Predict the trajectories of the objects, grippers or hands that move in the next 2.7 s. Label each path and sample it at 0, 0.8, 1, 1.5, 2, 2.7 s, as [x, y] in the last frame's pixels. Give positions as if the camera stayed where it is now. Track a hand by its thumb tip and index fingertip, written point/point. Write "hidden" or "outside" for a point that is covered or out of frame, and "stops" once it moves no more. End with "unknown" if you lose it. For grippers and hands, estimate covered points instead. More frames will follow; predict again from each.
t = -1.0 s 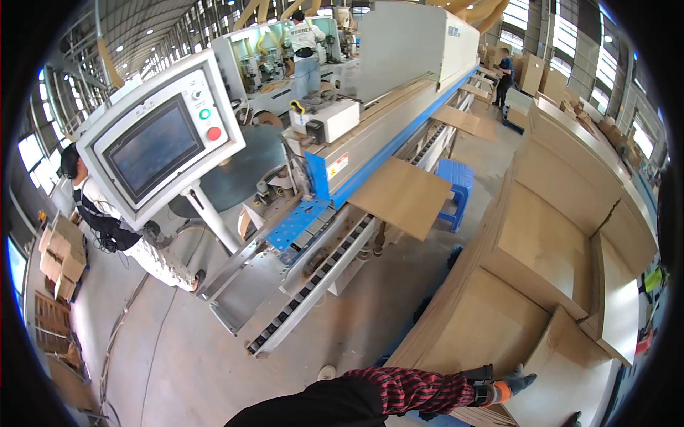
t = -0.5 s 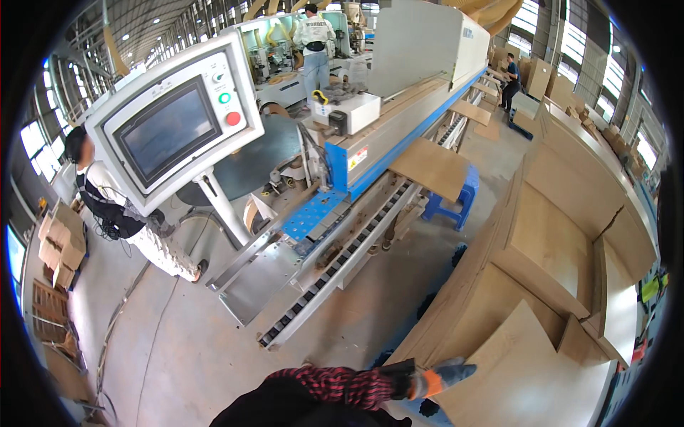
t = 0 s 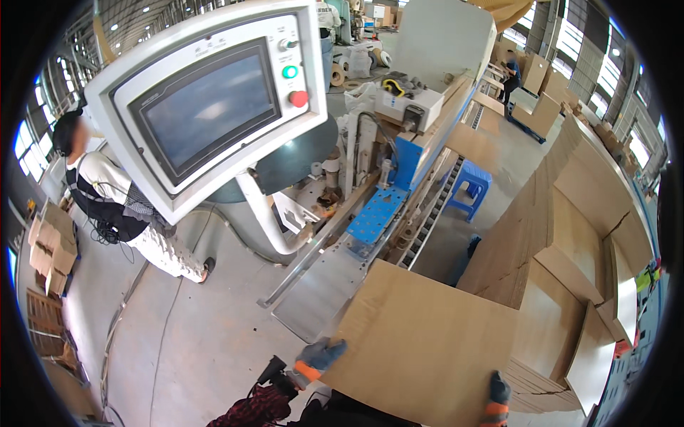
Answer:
light brown wooden panel: [425, 342] [359, 307] [362, 311] [432, 329] [522, 317] [517, 319]
left hand: [344, 347]/[335, 345] [328, 336]/[319, 326] [302, 330]/[283, 321] [337, 342]/[325, 334] [458, 370]/[456, 370] [319, 388]/[321, 380]
right hand: [493, 373]/[489, 382] [426, 339]/[430, 340] [434, 345]/[435, 343] [492, 378]/[493, 375] [540, 353]/[547, 353] [521, 331]/[529, 324]

